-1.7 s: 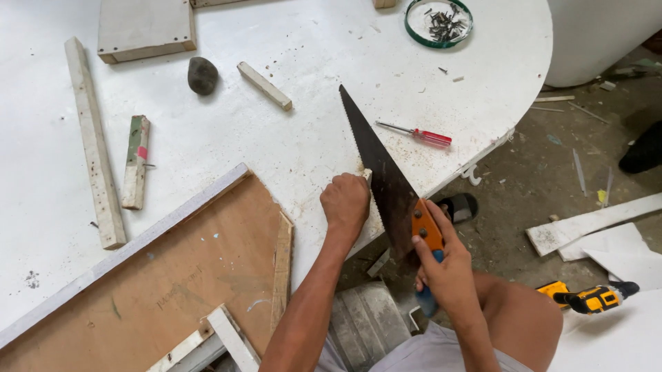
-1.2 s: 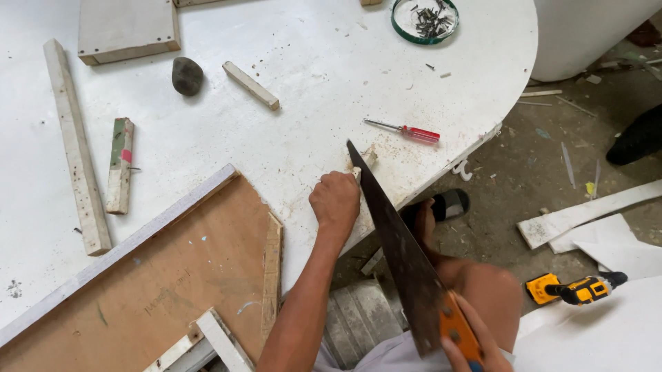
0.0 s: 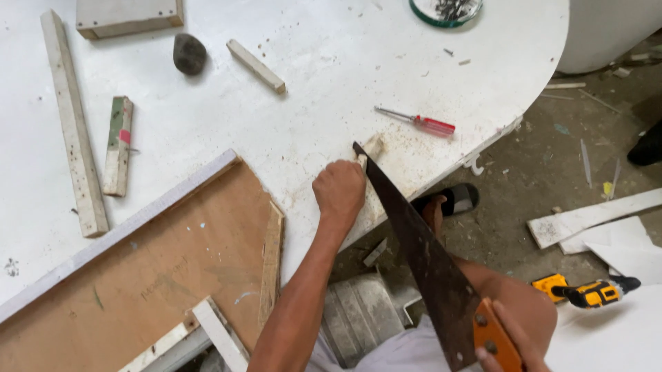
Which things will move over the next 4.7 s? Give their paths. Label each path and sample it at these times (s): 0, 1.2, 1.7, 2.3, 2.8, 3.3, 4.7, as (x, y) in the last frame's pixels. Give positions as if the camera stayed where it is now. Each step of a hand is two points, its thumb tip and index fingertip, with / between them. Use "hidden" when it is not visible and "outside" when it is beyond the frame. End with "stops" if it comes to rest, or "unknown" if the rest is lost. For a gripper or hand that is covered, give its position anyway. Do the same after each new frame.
hand saw with orange and blue handle: (439, 281) (474, 296) (463, 223) (446, 186) (444, 180) stops
white wood strip with angled end: (359, 163) (372, 161) (402, 172) stops
left hand: (349, 162)/(349, 186) (357, 161)/(354, 176) (386, 172)/(379, 181) (402, 178)/(391, 174) (405, 188)/(391, 175) (403, 186)/(389, 170) (402, 189)/(390, 175)
right hand: (475, 349)/(494, 300) (453, 193)/(448, 189) (492, 303)/(514, 264) (449, 250)/(478, 222) (439, 247)/(448, 230) (439, 248)/(447, 232) (438, 248)/(443, 238)

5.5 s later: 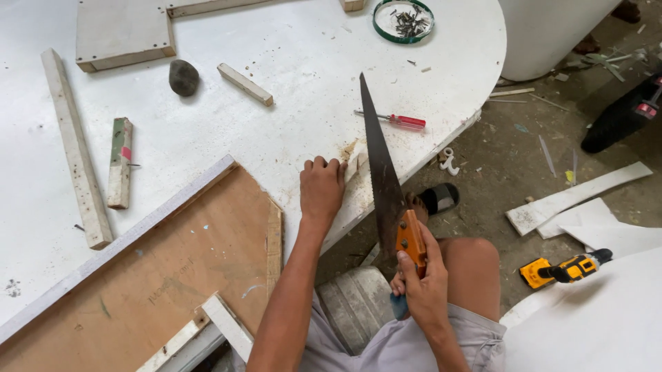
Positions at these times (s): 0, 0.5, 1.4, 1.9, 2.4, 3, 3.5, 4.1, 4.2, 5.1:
hand saw with orange and blue handle: (390, 198) (380, 199) (374, 207) (385, 238) (415, 255) (406, 239) (385, 205) (426, 216) (424, 209) (417, 207)
white wood strip with angled end: (349, 168) (349, 168) (348, 169) (359, 184) (381, 213) (385, 230) (371, 218) (343, 211) (330, 217) (358, 250)
left hand: (346, 164)/(339, 171) (344, 162)/(336, 174) (347, 177)/(335, 182) (359, 186)/(347, 202) (386, 223)/(373, 236) (391, 241)/(376, 267) (378, 230)/(368, 256) (345, 237)/(328, 236) (341, 243)/(320, 239) (363, 272)/(352, 277)
right hand: (404, 252)/(414, 223) (394, 251)/(408, 216) (393, 264)/(405, 225) (405, 309)/(415, 267) (433, 343)/(446, 310) (426, 316)/(434, 278) (406, 284)/(418, 252) (438, 281)/(455, 255) (436, 279)/(453, 253) (426, 272)/(442, 246)

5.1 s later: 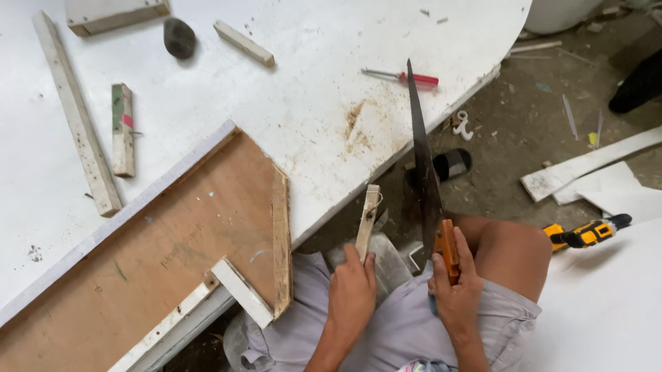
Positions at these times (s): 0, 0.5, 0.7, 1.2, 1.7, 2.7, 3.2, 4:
hand saw with orange and blue handle: (429, 186) (426, 184) (425, 180) (423, 183) (403, 159) (337, 82) stops
white wood strip with angled end: (365, 229) (353, 236) (356, 223) (372, 226) (380, 259) (378, 246) (410, 221) (356, 212)
small wood offcut: hidden (342, 234) (344, 226) (366, 256) (368, 233) (359, 216) (315, 196) (330, 137)
left hand: (370, 253)/(359, 258) (358, 248)/(344, 252) (364, 242)/(355, 256) (357, 255)/(350, 229) (349, 251)/(344, 228) (344, 241)/(338, 221) (314, 236)/(297, 214) (348, 236)/(369, 217)
right hand: (437, 253)/(455, 226) (430, 251)/(449, 223) (431, 252)/(450, 222) (421, 253)/(440, 222) (407, 223)/(408, 198) (378, 182)/(366, 191) (397, 225)/(399, 233) (372, 228)/(359, 196)

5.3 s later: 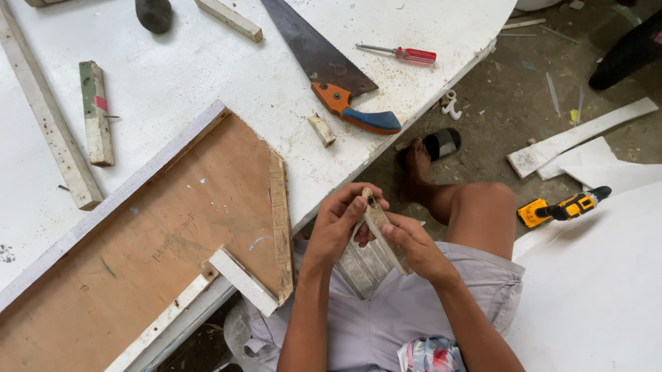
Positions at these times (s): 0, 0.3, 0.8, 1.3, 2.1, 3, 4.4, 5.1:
white wood strip with angled end: (385, 231) (465, 202) (440, 162) (431, 137) hidden (430, 259) (273, 113) (272, 128)
left hand: (363, 194)/(379, 191) (368, 189)/(371, 180) (366, 248)/(353, 239) (346, 256)/(332, 245) (313, 257)/(303, 249) (418, 235)/(418, 240) (258, 119)/(272, 109) (222, 105)/(226, 91)
right hand: (379, 223)/(361, 235) (464, 208)/(460, 189) (438, 171)/(441, 169) (434, 158)/(432, 150) (384, 174)/(388, 168) (446, 257)/(409, 236) (332, 129)/(322, 121) (286, 129)/(277, 120)

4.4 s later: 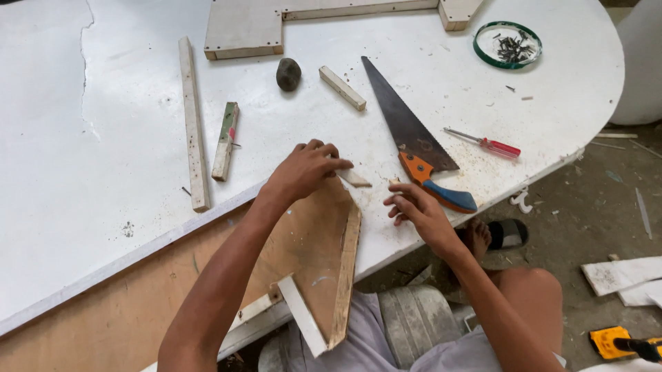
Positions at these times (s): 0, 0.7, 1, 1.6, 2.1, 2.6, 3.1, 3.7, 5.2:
white wood strip with angled end: (346, 174) (342, 186) (344, 184) (342, 184) (343, 182) (345, 172) (354, 169) stops
left hand: (333, 176)/(346, 170) (307, 159)/(313, 148) (316, 167)/(322, 154) (318, 168)/(327, 156) (317, 163)/(325, 150) (319, 158)/(322, 149) stops
right hand: (396, 200)/(387, 190) (353, 190)/(347, 180) (353, 188)/(349, 180) (351, 187)/(345, 179) (352, 192)/(347, 176) (351, 188)/(353, 168) (355, 187)/(364, 157) (355, 188)/(367, 156) (352, 190)/(363, 178)

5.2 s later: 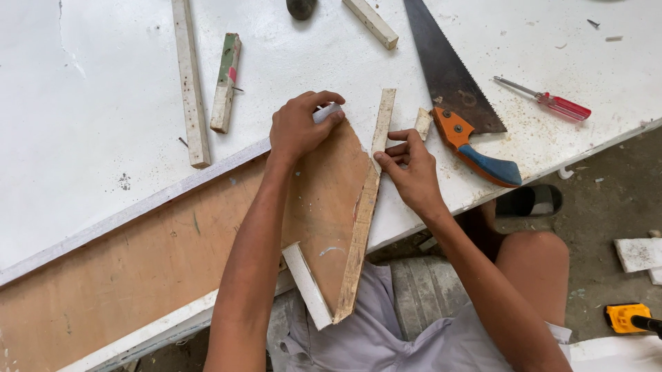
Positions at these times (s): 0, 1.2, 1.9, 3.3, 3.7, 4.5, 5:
white wood strip with angled end: (382, 128) (380, 124) (362, 129) (362, 129) (363, 132) (374, 135) (374, 137)
left hand: (342, 113)/(343, 102) (342, 111)/(342, 100) (338, 109)/(342, 86) (337, 99)/(340, 93) (340, 102)/(342, 97) (338, 120)/(341, 96) (333, 123)/(342, 97)
right hand: (376, 152)/(390, 137) (375, 151)/(389, 126) (373, 148)/(371, 131) (371, 150)/(369, 133) (375, 153)/(372, 136) (387, 150)/(384, 136) (389, 154)/(386, 139)

